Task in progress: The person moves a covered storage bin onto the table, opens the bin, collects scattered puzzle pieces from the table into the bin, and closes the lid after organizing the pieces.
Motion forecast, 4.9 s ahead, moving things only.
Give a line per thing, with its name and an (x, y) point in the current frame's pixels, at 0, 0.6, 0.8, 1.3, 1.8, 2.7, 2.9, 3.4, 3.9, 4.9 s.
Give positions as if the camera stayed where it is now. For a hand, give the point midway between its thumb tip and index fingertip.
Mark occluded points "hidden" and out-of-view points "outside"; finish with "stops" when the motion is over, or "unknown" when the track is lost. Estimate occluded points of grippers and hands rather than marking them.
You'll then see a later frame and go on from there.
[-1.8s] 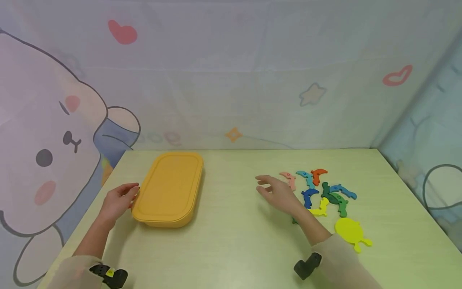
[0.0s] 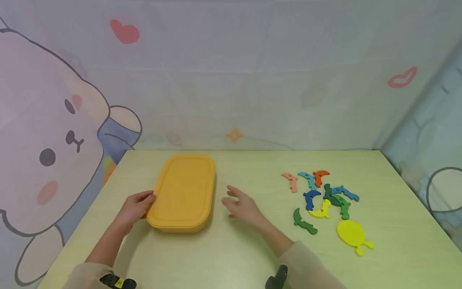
yellow plastic storage bin: (183, 201) (194, 203) (196, 203) (203, 202) (213, 202) (231, 202) (237, 202) (246, 203) (252, 203) (252, 201)
yellow plastic bin lid: (183, 191) (194, 193) (196, 193) (203, 193) (213, 192) (231, 192) (237, 193) (246, 193) (252, 194) (253, 193)
left hand: (159, 190) (170, 192) (172, 192) (179, 191) (189, 190) (206, 191) (210, 192) (219, 192) (225, 192) (228, 189)
right hand: (223, 189) (220, 187) (221, 189) (227, 189) (236, 188) (253, 190) (257, 190) (267, 189) (273, 190) (271, 190)

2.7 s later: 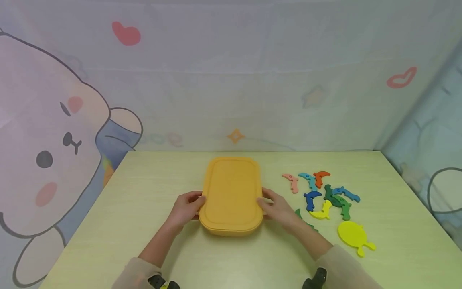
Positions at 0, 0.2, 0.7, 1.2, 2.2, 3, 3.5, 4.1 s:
yellow plastic storage bin: (232, 203) (237, 203) (246, 204) (253, 204) stops
yellow plastic bin lid: (232, 193) (237, 194) (246, 194) (253, 195) stops
left hand: (207, 192) (211, 193) (219, 193) (225, 193) (228, 190) (236, 216) stops
right hand: (253, 191) (258, 190) (267, 190) (273, 191) (271, 191) (266, 215) (265, 220) (265, 220)

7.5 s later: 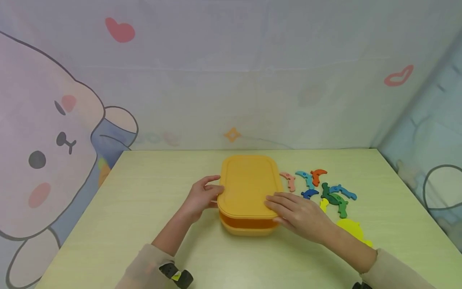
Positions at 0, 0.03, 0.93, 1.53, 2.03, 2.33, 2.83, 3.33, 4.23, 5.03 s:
yellow plastic bin lid: (250, 186) (250, 186) (250, 188) (251, 188) (251, 187) (252, 188) (252, 188) (252, 188) (247, 186) (230, 186)
left hand: (222, 180) (222, 180) (222, 181) (222, 182) (222, 181) (222, 181) (222, 182) (222, 182) (218, 179) (201, 182)
right hand: (264, 207) (264, 207) (265, 206) (273, 184) (277, 176) (276, 177) (275, 177) (274, 178) (271, 176) (254, 175)

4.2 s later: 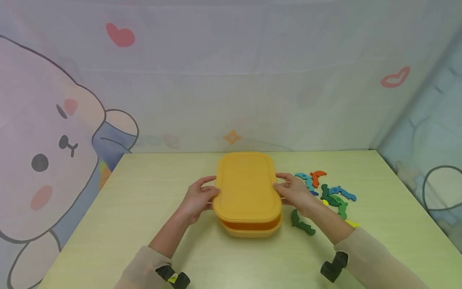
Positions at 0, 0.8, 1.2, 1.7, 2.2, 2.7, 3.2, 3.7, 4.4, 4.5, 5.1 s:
yellow plastic bin lid: (247, 187) (230, 187) (219, 188) (206, 191) (194, 192) (181, 194) (168, 196) (162, 200) (162, 207) (162, 207) (166, 211)
left hand: (218, 181) (201, 183) (191, 185) (179, 187) (168, 191) (156, 193) (143, 195) (137, 199) (138, 206) (138, 205) (142, 208)
right hand: (270, 177) (253, 177) (244, 177) (233, 179) (222, 181) (211, 182) (199, 185) (193, 190) (193, 198) (193, 198) (196, 204)

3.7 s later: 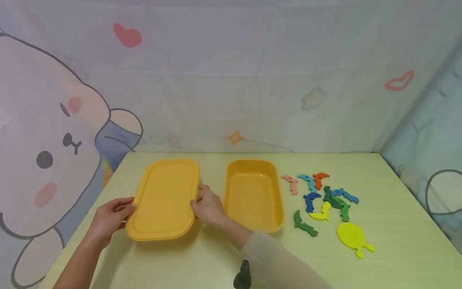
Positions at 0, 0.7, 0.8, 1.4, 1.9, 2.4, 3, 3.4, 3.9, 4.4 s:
yellow plastic bin lid: (165, 199) (165, 206) (165, 206) (169, 210) stops
left hand: (140, 198) (141, 204) (142, 204) (145, 207) (145, 209) (145, 212) (147, 213) (147, 209) (152, 201) (165, 196)
right hand: (196, 189) (196, 198) (196, 198) (198, 203) (197, 207) (198, 209) (198, 212) (196, 204) (186, 207) (189, 205)

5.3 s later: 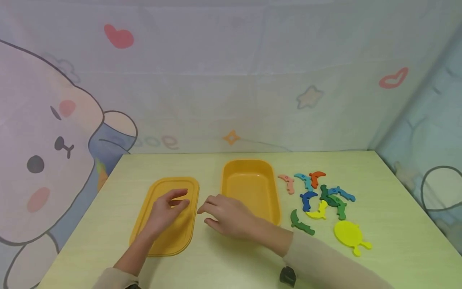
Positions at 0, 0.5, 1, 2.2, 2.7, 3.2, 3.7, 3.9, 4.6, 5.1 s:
dark green curved puzzle piece: (300, 225) (300, 225) (300, 225) (300, 225) (300, 225) (300, 225) (294, 221) (294, 221) (292, 220) (291, 211)
left hand: (190, 193) (205, 191) (216, 191) (222, 193) stops
right hand: (203, 213) (218, 216) (233, 213) (275, 194) (281, 208) (284, 216) (286, 217) (286, 217) (285, 215) (284, 208)

